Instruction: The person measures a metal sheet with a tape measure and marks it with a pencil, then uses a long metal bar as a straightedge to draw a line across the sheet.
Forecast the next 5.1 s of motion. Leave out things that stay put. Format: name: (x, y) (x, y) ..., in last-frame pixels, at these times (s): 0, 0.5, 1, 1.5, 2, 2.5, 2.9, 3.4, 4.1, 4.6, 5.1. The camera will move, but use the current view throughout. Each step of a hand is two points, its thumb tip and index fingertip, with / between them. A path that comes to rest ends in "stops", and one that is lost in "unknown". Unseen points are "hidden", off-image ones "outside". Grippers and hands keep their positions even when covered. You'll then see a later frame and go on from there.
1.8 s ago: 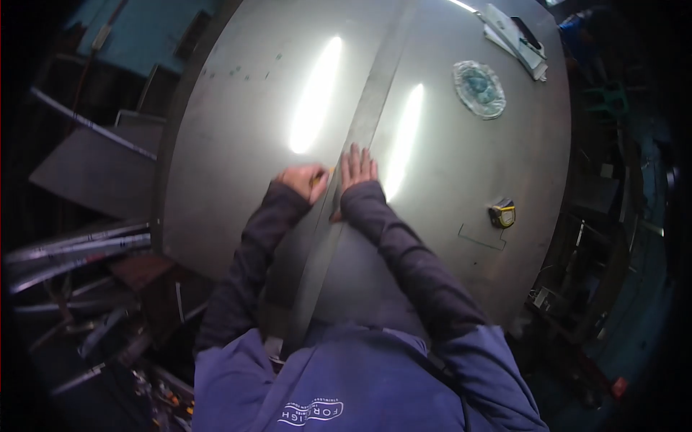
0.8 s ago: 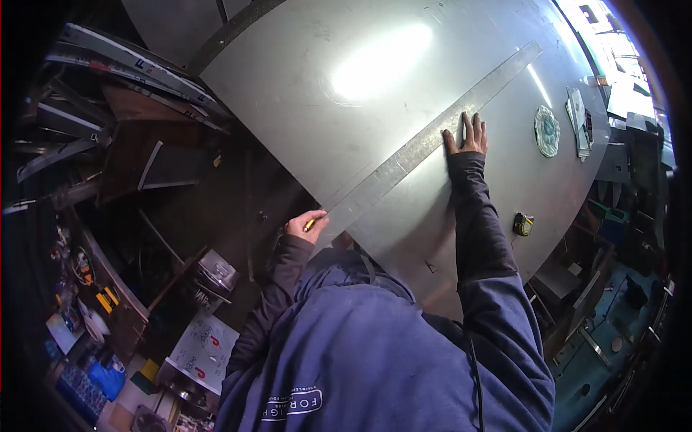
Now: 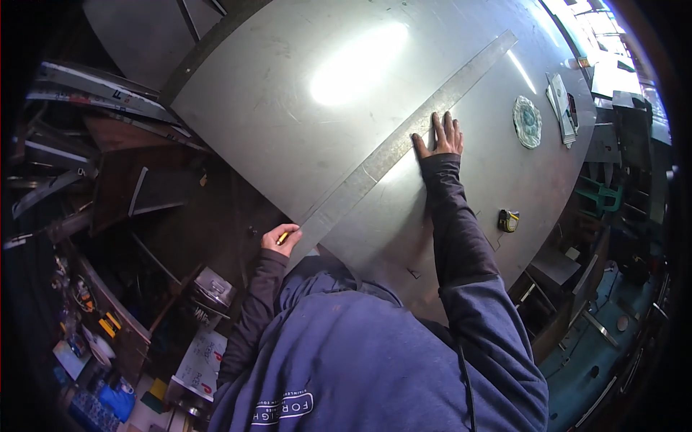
long flat metal bar: (384, 159) (405, 139) (405, 138) (401, 141) (389, 153) (390, 153) (393, 148) (392, 150) (378, 163) stops

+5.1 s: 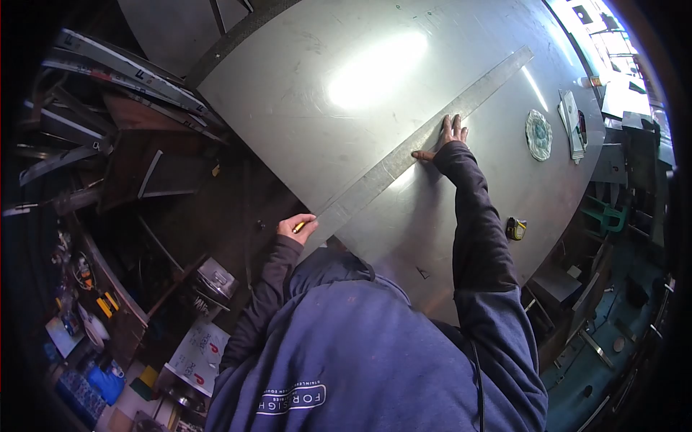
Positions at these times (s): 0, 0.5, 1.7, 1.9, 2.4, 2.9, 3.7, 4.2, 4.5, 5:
long flat metal bar: (397, 162) (397, 161) (409, 149) (423, 139) (451, 116) (457, 112) (421, 177) (415, 185) (408, 170) (406, 167)
yellow pencil: (298, 227) (297, 227) (311, 220) (349, 190) hidden hidden hidden (297, 259) (306, 229) (303, 230)
left hand: (316, 224)/(312, 219) (316, 224)/(312, 219) (313, 217)/(314, 214) (351, 188)/(353, 184) (503, 65)/(495, 63) (492, 79)/(480, 77) (303, 260)/(300, 261) (314, 253)/(307, 253) (325, 224)/(316, 222) (322, 225)/(317, 227)
right hand: (415, 157)/(448, 115) (415, 158)/(449, 115) (413, 160)/(450, 118) (413, 160)/(451, 119) (416, 150)/(456, 113) (416, 160)/(448, 119) (420, 193)/(458, 148) (429, 181)/(457, 152) (431, 160)/(458, 133) unknown

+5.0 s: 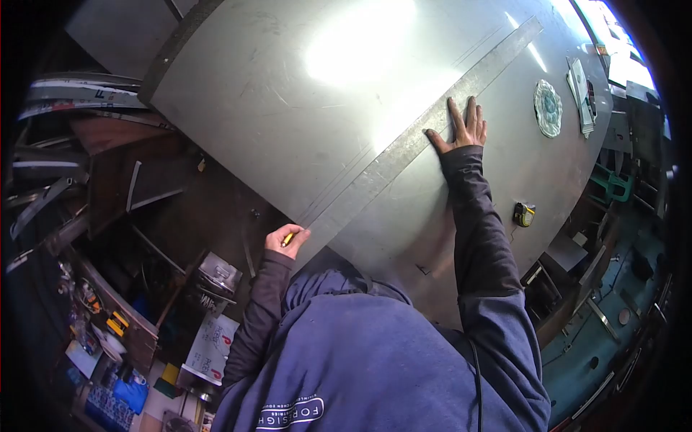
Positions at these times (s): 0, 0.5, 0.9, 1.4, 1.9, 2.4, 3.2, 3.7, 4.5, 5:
long flat metal bar: (398, 154) (408, 145) (409, 141) (405, 142) (405, 145) (402, 147) (405, 143) (405, 143) (404, 145) (401, 149)

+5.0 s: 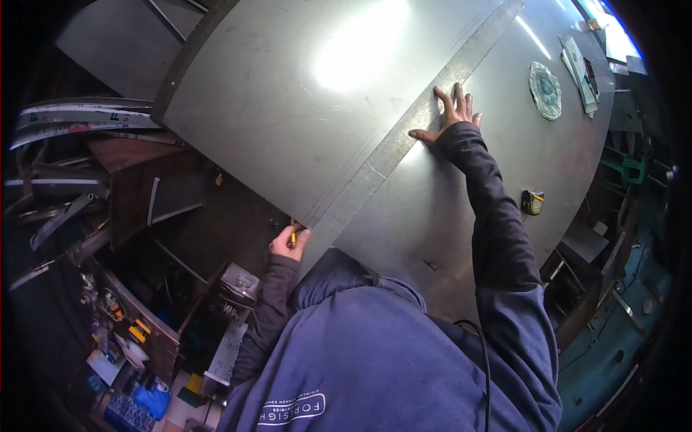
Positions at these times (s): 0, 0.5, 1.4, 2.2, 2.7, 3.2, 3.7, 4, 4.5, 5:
long flat metal bar: (395, 146) (395, 143) (458, 70) (424, 112) (469, 128) (524, 169) (516, 222) (512, 242) (493, 272) (492, 277)
yellow pencil: (292, 237) (304, 235) hidden hidden hidden (473, 411) (488, 397) (477, 403) (440, 370) (465, 246)
left hand: (305, 232)/(300, 230) (303, 231)/(308, 224) (501, 12)/(491, 11) (251, 272)/(254, 267) (377, 233)/(373, 221) (442, 419)/(460, 420) (470, 405)/(475, 404) (461, 411)/(465, 410) (453, 368)/(456, 362) (486, 258)/(471, 239)
right hand: (415, 136)/(437, 88) (412, 135)/(447, 85) (434, 111)/(435, 90) (413, 134)/(451, 88) (430, 197)/(411, 185) (493, 251)/(491, 243) (478, 283)/(483, 270) (471, 296)/(477, 281) (451, 327)/(453, 313) (433, 361)/(443, 342)

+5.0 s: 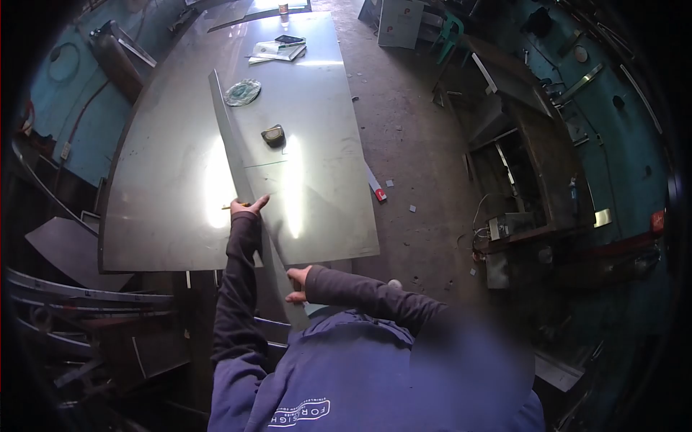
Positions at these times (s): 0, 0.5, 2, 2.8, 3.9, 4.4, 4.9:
long flat metal bar: (244, 194) (274, 162) (320, 165) (328, 176) (329, 172) stops
yellow pencil: (236, 205) (287, 238) (348, 323) (350, 291) (359, 284) stops
left hand: (263, 196)/(247, 200) (312, 240)/(284, 228) (338, 308)/(346, 316) (342, 275)/(345, 280) (347, 270)/(349, 271) (347, 275)/(349, 276) (346, 276)/(350, 277)
right hand: (288, 301)/(291, 280) (460, 207)/(456, 194) (331, 120)/(313, 114) (334, 125)/(318, 129) stops

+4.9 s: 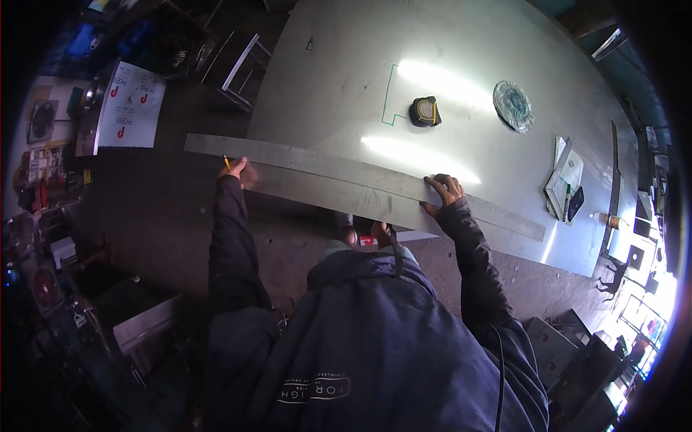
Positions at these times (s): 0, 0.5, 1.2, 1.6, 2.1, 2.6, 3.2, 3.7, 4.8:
long flat metal bar: (361, 173) (362, 173) (360, 172) (362, 172) (359, 169) (337, 167) (330, 173) (345, 170) (346, 169)
yellow pencil: (227, 163) (227, 164) (229, 164) (229, 163) (230, 163) (230, 163) (232, 181) (256, 173) (468, 216)
left hand: (243, 155)/(244, 160) (241, 155)/(243, 158) (244, 154)/(245, 158) (246, 156)/(247, 160) (245, 154)/(247, 158) (245, 156)/(244, 159) (232, 176)/(231, 173) (258, 166)/(246, 161) (480, 226)/(469, 212)
right hand: (428, 204)/(429, 178) (428, 205)/(429, 178) (426, 204)/(429, 178) (428, 205)/(428, 179) (406, 174)/(389, 155) (350, 166)/(320, 159) (362, 169)/(317, 166) (355, 168)/(315, 165) (350, 177)/(321, 167)

